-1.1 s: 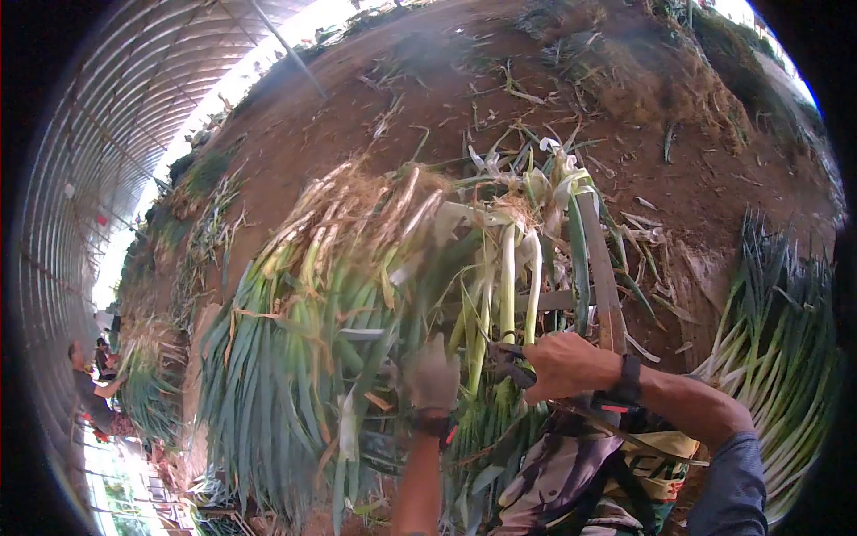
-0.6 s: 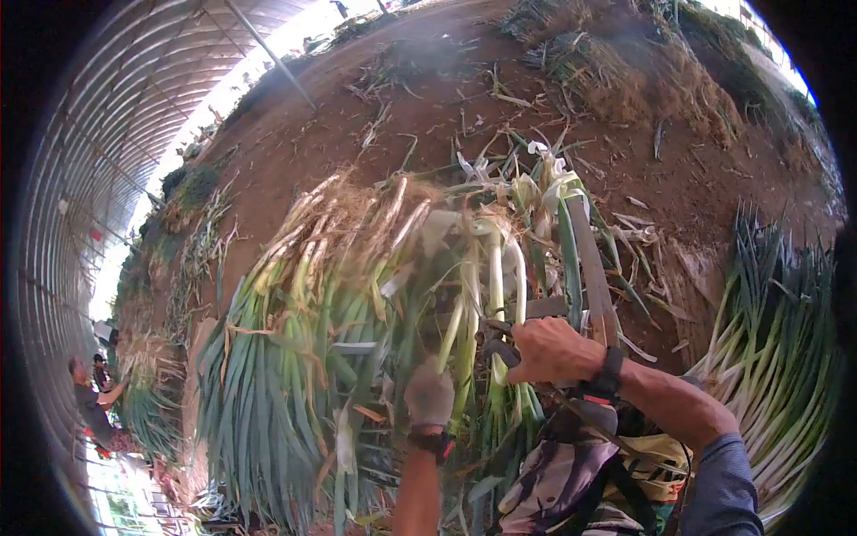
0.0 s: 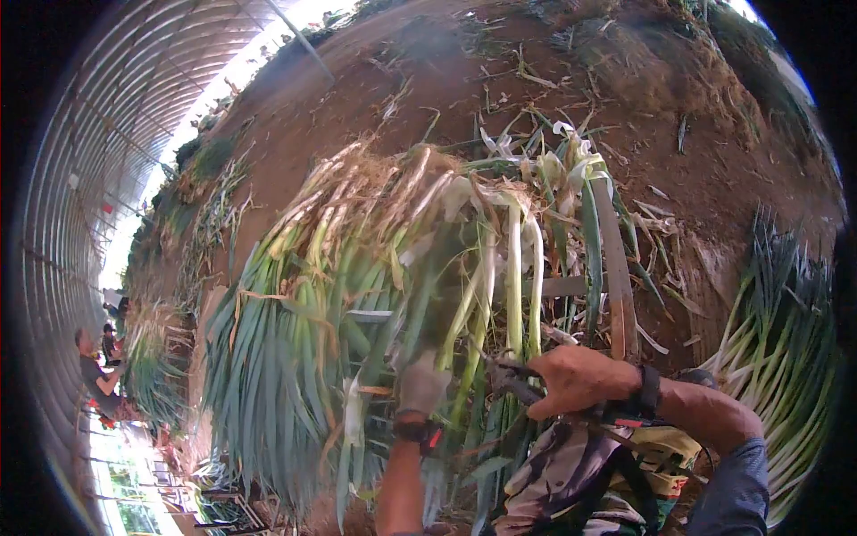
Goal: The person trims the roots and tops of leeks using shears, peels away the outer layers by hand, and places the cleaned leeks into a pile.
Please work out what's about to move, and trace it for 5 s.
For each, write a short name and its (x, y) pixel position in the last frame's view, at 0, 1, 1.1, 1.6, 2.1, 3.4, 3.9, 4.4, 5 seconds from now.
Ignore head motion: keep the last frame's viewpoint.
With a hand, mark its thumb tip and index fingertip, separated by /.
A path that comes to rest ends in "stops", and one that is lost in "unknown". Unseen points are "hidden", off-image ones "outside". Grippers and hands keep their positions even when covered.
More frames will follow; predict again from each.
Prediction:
dark metal shears: (512, 379) (535, 339) (539, 348) (603, 324) (602, 329) (586, 284) (589, 324) (568, 347) (585, 319)
slender pale green leek: (458, 320) (492, 297) (492, 297) (492, 297) (492, 297) (492, 297) (473, 303) stops
thin green weed stalk: hidden hidden hidden (480, 212) (305, 96) (471, 141) stops
left hand: (448, 372)/(435, 356) (466, 329)/(442, 297) (480, 307)/(458, 277) (464, 271)/(480, 240) unknown
right hand: (537, 409)/(552, 382) (557, 378)/(574, 349) (567, 391)/(572, 355) (613, 365)/(628, 333) (607, 364)/(620, 335) (589, 317)/(600, 281) (595, 350)/(608, 318) (588, 383)/(587, 344) (592, 345)/(603, 311)

